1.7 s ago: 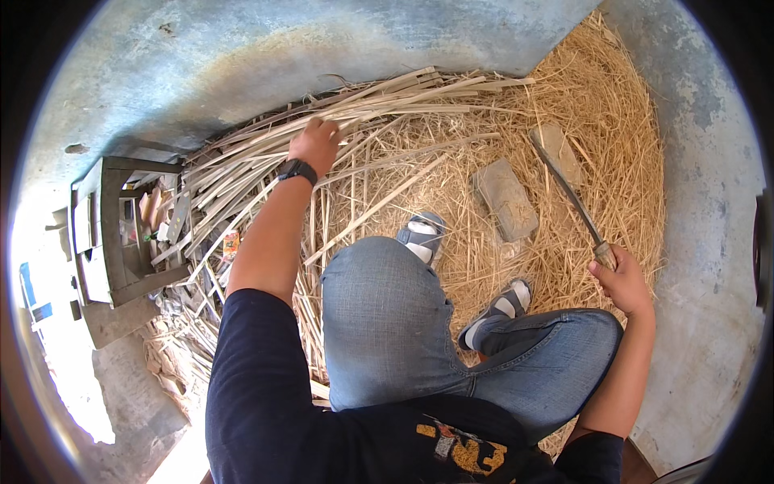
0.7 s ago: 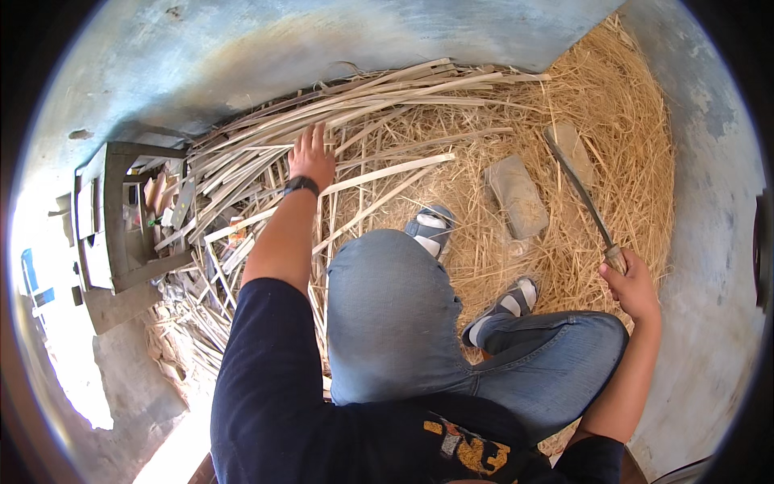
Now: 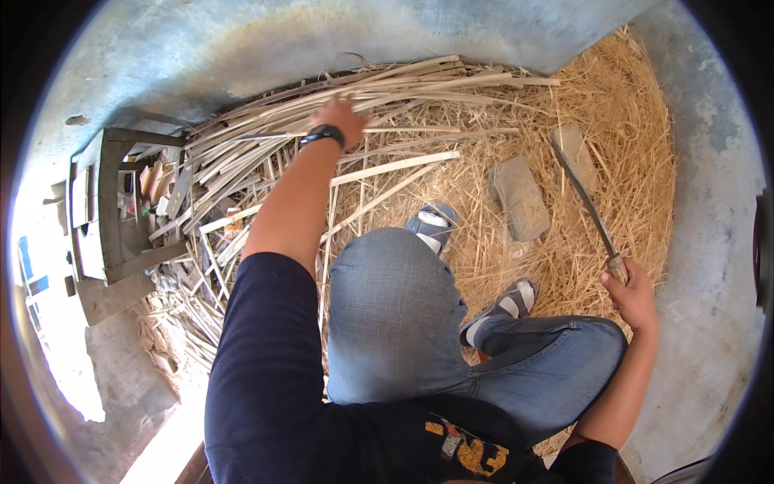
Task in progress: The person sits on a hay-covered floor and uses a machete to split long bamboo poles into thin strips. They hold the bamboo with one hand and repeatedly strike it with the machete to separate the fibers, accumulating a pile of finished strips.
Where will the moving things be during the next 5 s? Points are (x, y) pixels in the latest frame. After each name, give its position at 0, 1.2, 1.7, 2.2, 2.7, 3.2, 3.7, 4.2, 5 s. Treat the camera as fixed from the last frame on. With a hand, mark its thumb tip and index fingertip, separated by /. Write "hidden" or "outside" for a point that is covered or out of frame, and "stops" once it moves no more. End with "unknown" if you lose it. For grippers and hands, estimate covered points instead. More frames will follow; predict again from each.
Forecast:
machete with wooden handle: (588, 203) (589, 206) (621, 203) (685, 138) (651, 151) (622, 136) (610, 145) (650, 147) (678, 153)
long bamboo strip: (369, 129) (389, 133) (421, 117) (702, 173) (692, 176) (696, 189) (678, 192) (676, 186) (668, 185)
left hand: (367, 116)/(349, 92) (324, 141)/(310, 134) (342, 146)/(313, 141) (601, 199)/(579, 155) (609, 209)/(595, 164) (617, 219)/(598, 182) (602, 208)/(584, 170) (602, 195)/(582, 162) (592, 204)/(564, 169)
right hand: (604, 277)/(610, 276) (601, 270)/(609, 269) (618, 277)/(626, 269) (656, 247)/(669, 232) (649, 245)/(663, 234) (628, 237)/(645, 229) (623, 236)/(639, 227) (644, 238)/(653, 229) (656, 222)/(663, 212)

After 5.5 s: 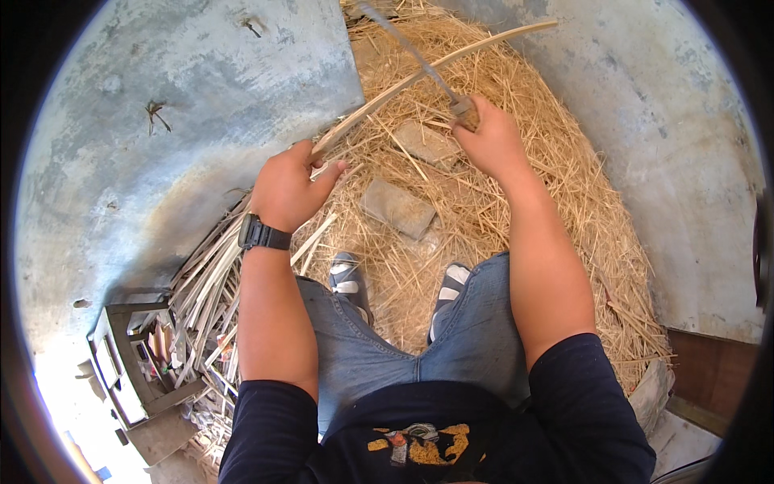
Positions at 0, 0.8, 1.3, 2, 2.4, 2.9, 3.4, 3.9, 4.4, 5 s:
machete with wooden handle: (422, 63) (357, 111) (377, 84) (326, 134) (395, 62) (420, 66) (549, 51) (336, 110) (342, 109) (396, 60)
long bamboo strip: (408, 81) (425, 94) (425, 95) (430, 79) (443, 88) (453, 97) (423, 105) (410, 73) (423, 62) (415, 59)
left hand: (344, 166)/(314, 166) (364, 175)/(332, 165) (363, 186)/(335, 179) (372, 187)/(352, 172) (368, 196)/(355, 174) (370, 208)/(359, 175) (315, 166)/(296, 162) (304, 159)/(286, 173) (311, 151)/(297, 159) (304, 152)/(293, 164)
right hand: (451, 130)/(453, 111) (422, 161)/(428, 144) (431, 146)/(442, 129) (411, 161)/(412, 144) (405, 147)/(415, 132) (413, 142)/(418, 131) (501, 79)/(503, 79) (414, 153)/(421, 135) (430, 141)/(431, 132) (459, 121)/(459, 112)

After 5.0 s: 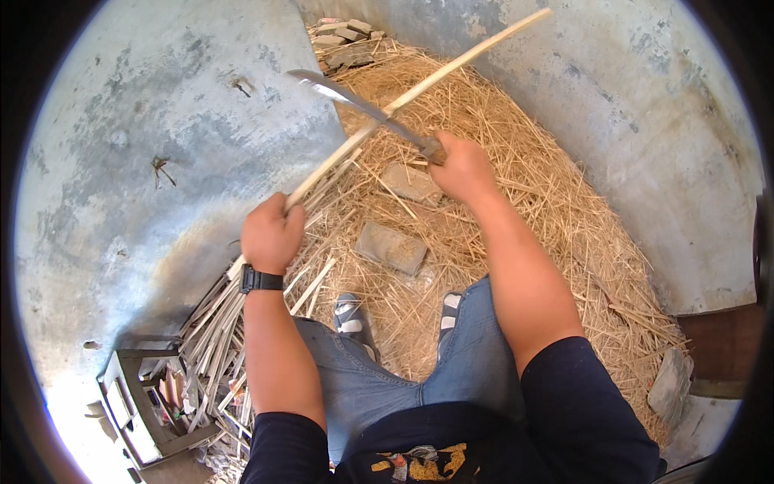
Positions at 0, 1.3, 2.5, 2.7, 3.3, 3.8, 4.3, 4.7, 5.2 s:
machete with wooden handle: (373, 113) (356, 121) (365, 121) (372, 121) (347, 135) (410, 100) (298, 178) (317, 171) (304, 193)
long bamboo strip: (389, 110) (367, 110) (384, 117) (385, 117) (364, 138) (312, 149) (297, 154) (306, 155) (306, 167)
left hand: (299, 204)/(291, 215) (285, 193)/(287, 216) (280, 194)/(284, 217) (288, 196)/(287, 218) (270, 228)/(252, 253) (221, 276)/(210, 301) (221, 303)/(212, 327) (223, 302)/(211, 323) (232, 306)/(221, 320)
right hand: (435, 162)/(433, 154) (415, 172)/(422, 159) (431, 161)/(433, 155) (440, 166)/(443, 157) (430, 177)/(423, 162) (445, 155)/(441, 142) (385, 213)/(383, 197) (406, 203)/(398, 187) (395, 218)/(388, 203)

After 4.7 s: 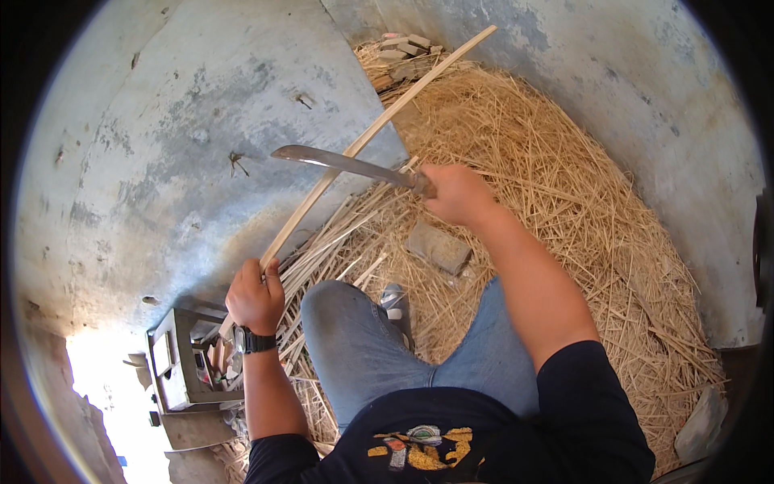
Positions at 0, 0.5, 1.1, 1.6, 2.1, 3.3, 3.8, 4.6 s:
machete with wooden handle: (357, 167) (347, 184) (349, 188) (404, 130) (381, 141) (340, 200) (372, 152) (329, 203)
long bamboo strip: (348, 155) (350, 165) (364, 182) (339, 190) (363, 202) (329, 179) (333, 200) (297, 189)
left hand: (274, 260)/(261, 276) (280, 265)/(270, 277) (291, 281)/(279, 291) (267, 303)/(259, 320) (277, 307)/(268, 326) (270, 301)/(266, 319) (263, 310)/(255, 321) (246, 315)/(240, 323)
right hand: (430, 196)/(424, 182) (421, 208)/(416, 196) (421, 210)/(417, 204) (442, 177)/(441, 163) (436, 192)/(433, 180) (412, 217)/(414, 204) (433, 190)/(437, 175) (408, 220)/(407, 199)

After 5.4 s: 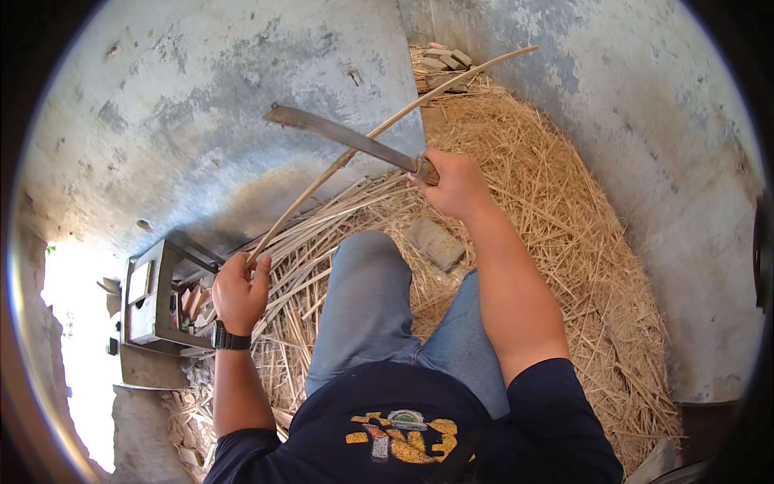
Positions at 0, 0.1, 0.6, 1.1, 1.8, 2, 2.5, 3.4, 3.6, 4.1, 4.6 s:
machete with wooden handle: (357, 142) (334, 171) (357, 176) (398, 132) (346, 191) (414, 118) (415, 120) (349, 205) (429, 112) (395, 135) (403, 137)
long bamboo strip: (347, 156) (350, 158) (370, 151) (367, 154) (375, 173) (367, 173) (351, 163) (364, 182) (347, 169) (361, 159) (389, 163)
left hand: (266, 258)/(252, 272) (266, 256)/(255, 272) (284, 238)/(272, 256) (282, 253)/(269, 269) (286, 278)/(273, 291) (279, 282)/(261, 297) (263, 276)/(250, 294) (281, 259)/(266, 281) (269, 261)/(259, 285) (306, 261)/(277, 276) (333, 246)/(299, 256)
right hand: (414, 182)/(421, 168) (404, 195)/(408, 181) (428, 198)/(430, 187) (431, 175)/(438, 164) (412, 202)/(417, 188) (448, 167)/(456, 165) (454, 171)/(460, 165) (416, 217)/(420, 202) (454, 171)/(460, 166) (436, 180)/(441, 167) (438, 185)/(439, 181)

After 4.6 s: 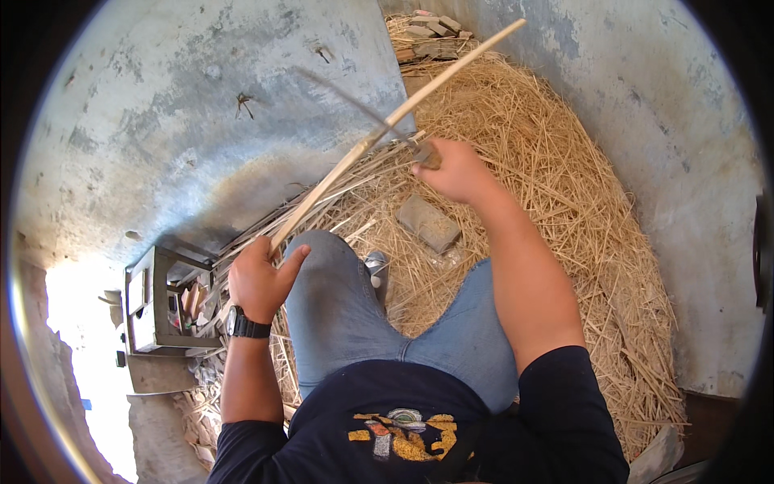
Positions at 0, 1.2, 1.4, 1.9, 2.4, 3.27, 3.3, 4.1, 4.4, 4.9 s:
machete with wooden handle: (375, 117) (317, 192) (370, 114) (369, 113) (343, 145) (322, 189) (324, 189) (415, 93) (316, 187) (343, 152)
long bamboo strip: (360, 149) (342, 171) (320, 159) (315, 154) (321, 150) (334, 171) (340, 170) (315, 169) (358, 177) (374, 130)
left hand: (305, 249)/(271, 263) (249, 256)/(232, 266) (237, 255)/(223, 266) (235, 256)/(226, 273) (239, 258)/(233, 275) (247, 267)/(238, 289) (247, 269)/(237, 290) (224, 289)/(221, 307) (286, 273)/(261, 273) (324, 226)/(291, 233)
right hand: (419, 169)/(421, 163) (397, 193)/(398, 176) (430, 156)/(439, 147) (435, 162)/(435, 147) (413, 176)/(420, 166) (400, 189)/(404, 172) (399, 191)/(401, 173) (438, 147)/(445, 139) (401, 196)/(400, 182) (403, 187)/(408, 176)

